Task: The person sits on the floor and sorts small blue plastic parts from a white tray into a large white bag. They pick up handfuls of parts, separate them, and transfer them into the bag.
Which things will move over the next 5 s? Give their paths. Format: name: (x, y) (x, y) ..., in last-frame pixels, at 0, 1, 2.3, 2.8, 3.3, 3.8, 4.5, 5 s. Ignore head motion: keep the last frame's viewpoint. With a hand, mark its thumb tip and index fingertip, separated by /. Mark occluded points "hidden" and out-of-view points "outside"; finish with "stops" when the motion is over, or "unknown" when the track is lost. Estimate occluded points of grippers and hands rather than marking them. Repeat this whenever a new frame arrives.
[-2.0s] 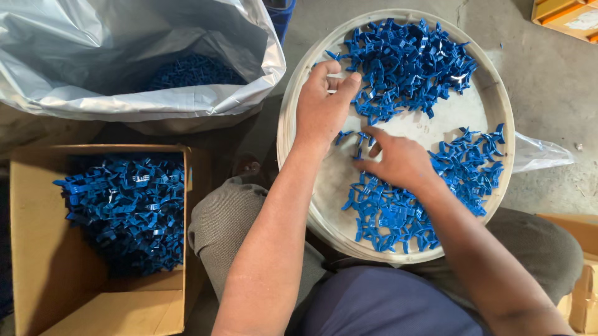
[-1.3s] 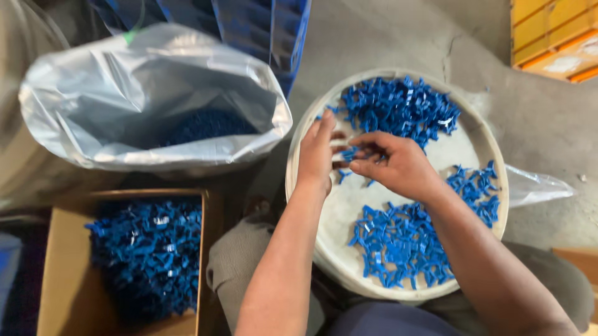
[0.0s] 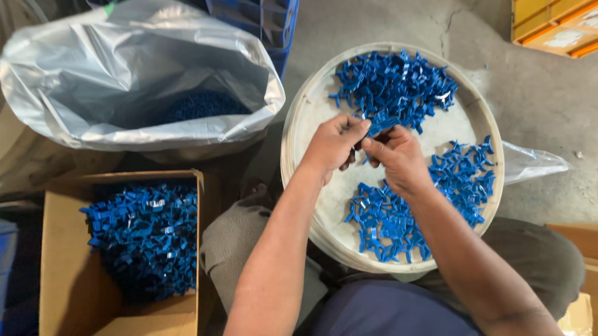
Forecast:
handful of blue plastic clips: (353, 142) (313, 121) (306, 105) (295, 107) (297, 106) (326, 130) (314, 118) (311, 116)
left hand: (368, 123)/(366, 132) (312, 94)/(312, 98) (322, 91)/(319, 93) (313, 90)/(310, 93) (315, 87)/(311, 94) (326, 87)/(329, 104) (320, 87)/(319, 96) (324, 89)/(321, 97)
right hand: (367, 139)/(372, 136) (323, 189)/(331, 154) (367, 131)/(361, 113) (376, 140)/(372, 131) (342, 158)/(346, 148) (362, 131)/(365, 108) (351, 164)/(352, 152) (343, 169)/(344, 159)

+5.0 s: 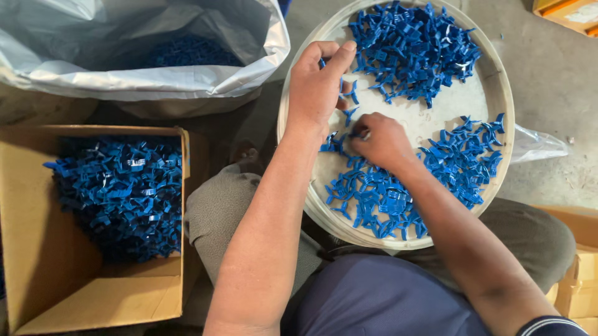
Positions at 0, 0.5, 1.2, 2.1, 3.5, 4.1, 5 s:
handful of blue plastic clips: (333, 78) (344, 100) (347, 101) (328, 80) (335, 95) (326, 97) (359, 97)
left hand: (352, 47)/(346, 58) (352, 48)/(358, 70) (344, 40)/(353, 72) (338, 44)/(331, 58) (341, 57)/(342, 64) (343, 69)/(338, 73) (382, 64)/(378, 67)
right hand: (355, 144)/(357, 132) (385, 102)/(385, 85) (387, 86)/(385, 69) (385, 123)/(377, 103) (459, 74)/(464, 65) (416, 139)/(416, 130) (399, 133)/(400, 108)

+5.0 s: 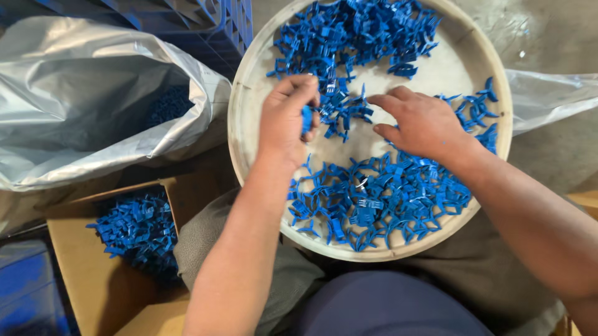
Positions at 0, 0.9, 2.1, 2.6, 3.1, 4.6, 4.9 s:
handful of blue plastic clips: (306, 119) (337, 141) (329, 153) (342, 148) (333, 143) (329, 143) (336, 153)
left hand: (314, 80)/(314, 82) (374, 139)/(360, 132) (342, 114)/(341, 131) (369, 146)/(362, 135) (357, 131)/(353, 146) (351, 129)/(349, 138) (340, 117)/(348, 134)
right hand: (377, 130)/(373, 101) (371, 164)/(368, 157) (384, 146)/(378, 139) (384, 123)/(385, 120) (388, 128)/(392, 125) (367, 145)/(370, 134) (373, 122)/(373, 110)

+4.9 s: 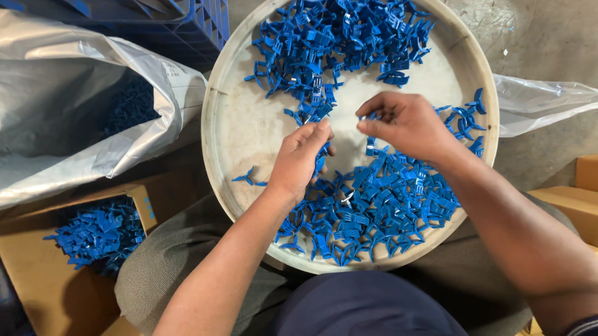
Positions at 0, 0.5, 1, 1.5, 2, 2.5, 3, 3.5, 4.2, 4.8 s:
handful of blue plastic clips: (320, 157) (236, 118) (84, 132) hidden hidden hidden hidden hidden hidden hidden
bunch of blue plastic clips: hidden hidden hidden (333, 137) (333, 149) (340, 146) (336, 144) (355, 150) (343, 145) (353, 148)
left hand: (322, 124)/(331, 140) (219, 76)/(229, 88) outside (323, 150)/(325, 120) (322, 144)/(315, 139) (314, 153)/(309, 148) (316, 139)/(320, 122) (343, 148)/(345, 154) (339, 142)/(338, 146) (363, 166)/(356, 160)
right hand: (358, 128)/(358, 114) (370, 135)/(367, 115) (352, 131)/(348, 114) (350, 147)/(339, 122) (361, 151)/(364, 139) (364, 142)/(373, 138) (363, 133)/(371, 136) (369, 118)/(375, 131) (356, 149)/(354, 152) (370, 137)/(365, 147)

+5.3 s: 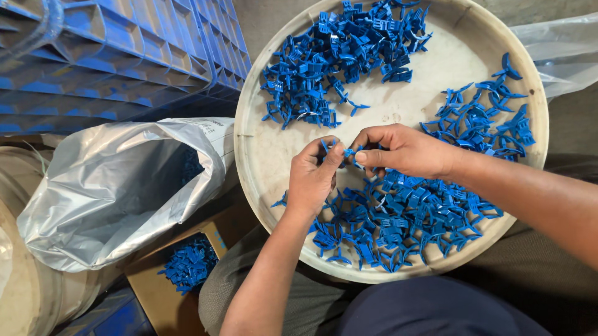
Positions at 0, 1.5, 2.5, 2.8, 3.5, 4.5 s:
left hand: (339, 148)/(342, 146) (329, 149)/(349, 164) (356, 160)/(352, 168) (357, 161)/(351, 175) (351, 155)/(353, 160) (351, 160)/(349, 160)
right hand: (361, 157)/(355, 161) (360, 163)/(357, 160) (360, 155)/(364, 156) (361, 157)/(365, 156) (359, 162)/(361, 155) (364, 155)/(353, 139)

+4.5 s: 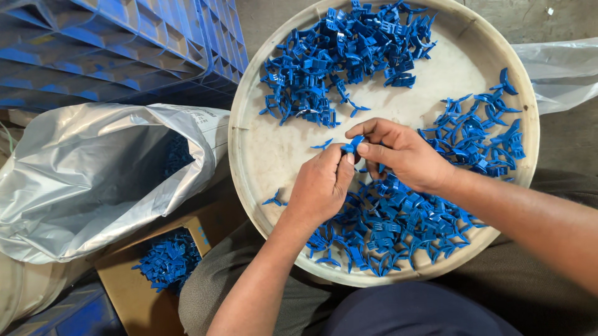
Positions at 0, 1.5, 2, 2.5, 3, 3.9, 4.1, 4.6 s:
bunch of blue plastic clips: (352, 147) (361, 159) (361, 159) (357, 159) (296, 160) (318, 159) (297, 158) (305, 157)
left hand: (351, 156)/(348, 156) (361, 168)/(350, 170) (359, 169)/(348, 169) (340, 150)/(344, 167) (301, 138)/(302, 137) (302, 127)/(320, 135) (285, 124)/(298, 134) (272, 129)/(305, 135)
right hand: (364, 152)/(353, 135) (369, 154)/(365, 154) (369, 151)/(364, 151) (376, 135)/(370, 137) (397, 173)/(386, 175) (350, 150)/(346, 138) (338, 153)/(335, 137) (336, 152)/(327, 138)

